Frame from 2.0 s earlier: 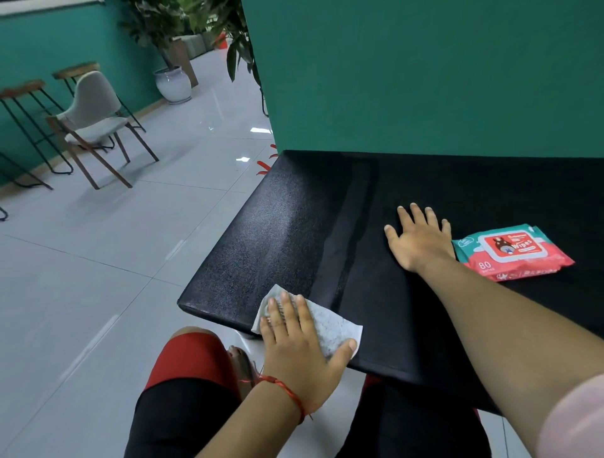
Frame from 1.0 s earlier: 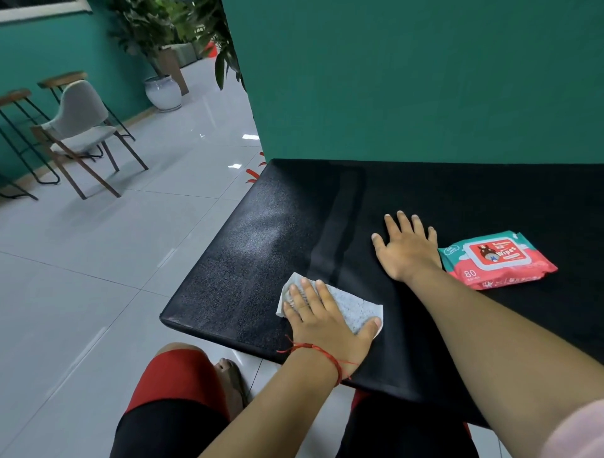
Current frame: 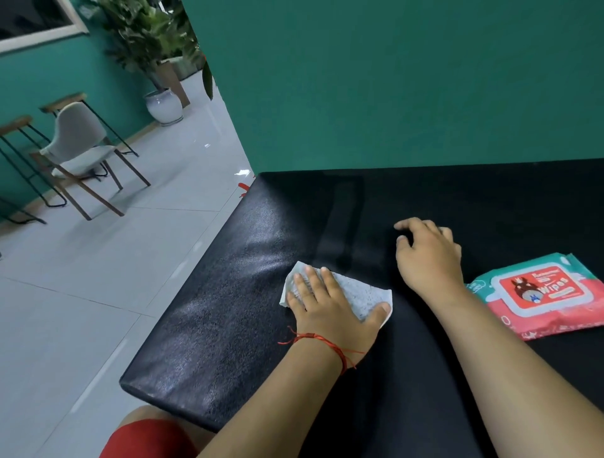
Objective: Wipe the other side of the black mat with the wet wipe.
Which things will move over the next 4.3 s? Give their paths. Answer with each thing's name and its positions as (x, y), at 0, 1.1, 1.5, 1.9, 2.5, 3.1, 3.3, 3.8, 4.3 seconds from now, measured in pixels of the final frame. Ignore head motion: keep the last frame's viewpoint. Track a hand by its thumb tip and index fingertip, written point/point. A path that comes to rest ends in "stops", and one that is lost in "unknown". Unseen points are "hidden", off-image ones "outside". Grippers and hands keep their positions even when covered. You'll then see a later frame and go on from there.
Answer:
white wet wipe: (336, 295) (348, 229) (354, 213) (357, 200) (359, 181) (354, 176) (351, 175) (373, 176) (409, 177)
left hand: (382, 304)/(319, 268) (390, 232)/(337, 213) (391, 217)/(341, 198) (391, 201)/(344, 186) (393, 180)/(345, 171) (393, 168)/(337, 168) (390, 167)/(335, 167) (413, 171)/(356, 169) (450, 175)/(390, 167)
right hand: (406, 238)/(399, 228) (401, 231)/(400, 219) (399, 232)/(398, 219) (397, 237)/(395, 220) (387, 253)/(391, 234) (387, 252)/(392, 231) (388, 255)/(395, 232) (400, 246)/(404, 213) (422, 234)/(441, 207)

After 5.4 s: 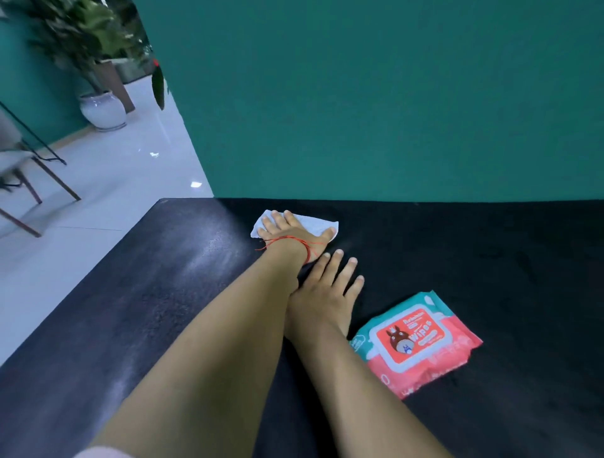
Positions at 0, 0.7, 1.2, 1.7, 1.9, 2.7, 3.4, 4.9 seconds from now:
white wet wipe: (295, 227) (278, 230) (270, 245) (263, 266) (258, 277) (242, 331) (215, 407) outside
black mat: (330, 321) (315, 337) stops
left hand: (330, 229)/(283, 213) (311, 230)/(265, 216) (304, 246)/(258, 229) (299, 267)/(250, 246) (296, 280)/(243, 257) (288, 336)/(227, 302) (267, 417)/(200, 366) outside
right hand: (300, 278)/(332, 255) (337, 276)/(355, 249) (326, 286)/(341, 259) (325, 288)/(340, 260) (324, 289)/(340, 261) stops

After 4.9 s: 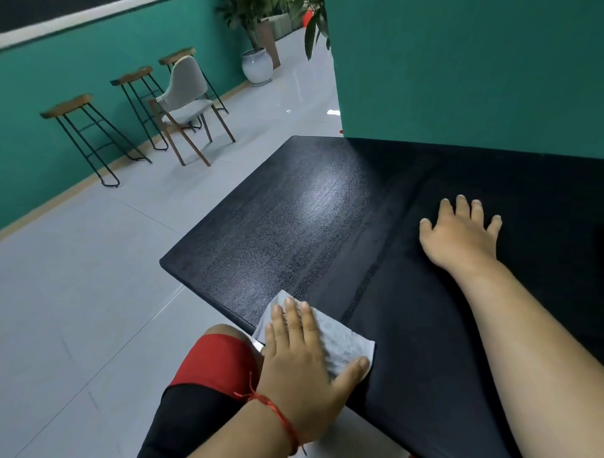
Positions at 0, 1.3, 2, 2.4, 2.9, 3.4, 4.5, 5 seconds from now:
white wet wipe: (316, 338) (324, 325) (342, 284) (354, 263) (368, 237) (382, 215) (410, 172) (420, 157)
left hand: (363, 363)/(303, 302) (375, 333)/(304, 283) (396, 295)/(325, 250) (406, 268)/(337, 232) (418, 238)/(351, 210) (429, 213)/(367, 190) (455, 168)/(393, 154) (465, 153)/(403, 143)
right hand: (428, 219)/(451, 201) (428, 219)/(451, 201) (428, 218)/(452, 200) (428, 218)/(452, 199) (428, 218)/(451, 199) (449, 207)/(450, 195) (452, 218)/(469, 188) (451, 215)/(471, 186)

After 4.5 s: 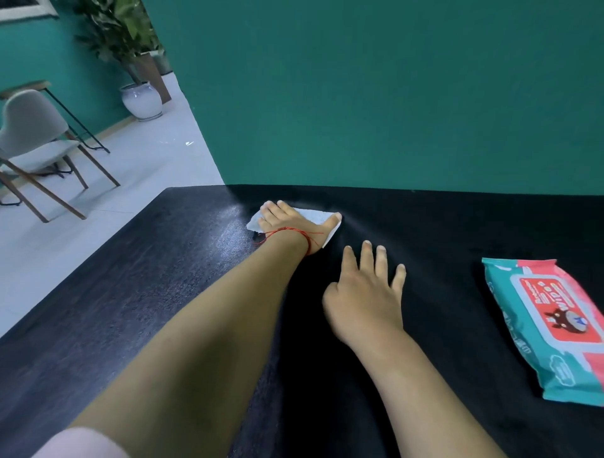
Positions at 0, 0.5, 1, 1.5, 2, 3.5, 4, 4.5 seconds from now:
white wet wipe: (295, 223) (304, 204) (307, 196) (324, 197) (359, 199) (282, 199) (284, 200) (275, 218)
left hand: (338, 215)/(275, 203) (345, 197)/(284, 189) (349, 188)/(290, 183) (366, 188)/(307, 184) (400, 194)/(340, 185) (319, 191)/(268, 184) (320, 191)/(267, 186) (315, 209)/(259, 202)
right hand: (342, 281)/(354, 241) (340, 277)/(355, 238) (338, 278)/(356, 237) (363, 261)/(384, 227) (403, 248)/(417, 218) (338, 266)/(370, 240) (335, 271)/(365, 241) (334, 270)/(367, 241)

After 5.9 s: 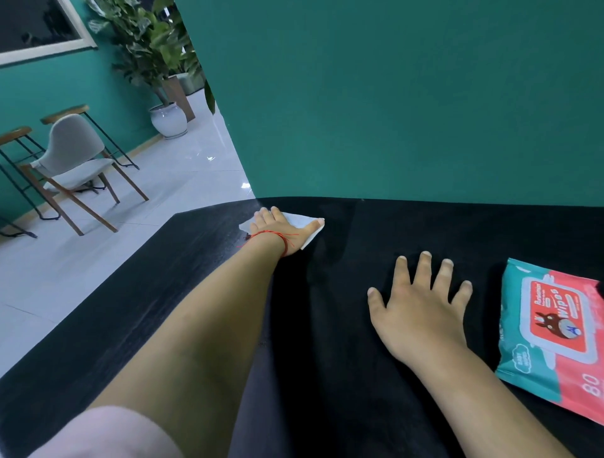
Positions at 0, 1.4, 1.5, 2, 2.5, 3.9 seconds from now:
white wet wipe: (283, 228) (305, 230) (304, 234) (297, 258) (289, 275) (242, 387)
left hand: (321, 219)/(270, 208) (345, 226)/(292, 208) (345, 232)/(293, 212) (337, 254)/(288, 232) (334, 275)/(277, 247) (296, 390)/(231, 335)

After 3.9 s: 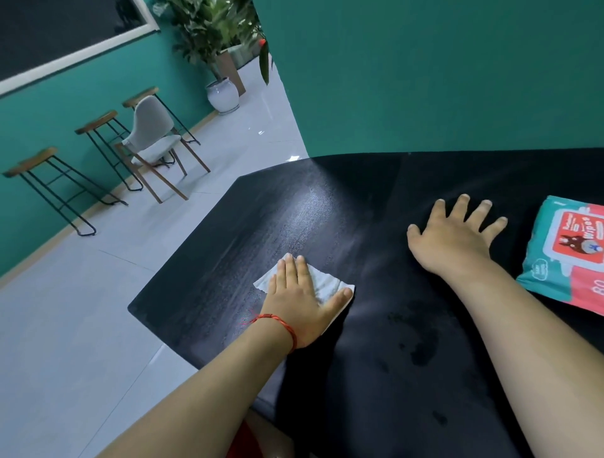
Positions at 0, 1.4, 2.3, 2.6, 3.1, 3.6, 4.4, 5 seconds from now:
white wet wipe: (306, 290) (278, 361) (336, 256) (347, 228) (362, 201) (365, 188) (328, 267) (285, 330)
left hand: (347, 292)/(296, 257) (325, 369)/(267, 315) (378, 253)/(324, 227) (388, 217)/(334, 205) (404, 192)/(347, 182) (404, 180)/(354, 168) (366, 279)/(330, 232) (325, 346)/(287, 285)

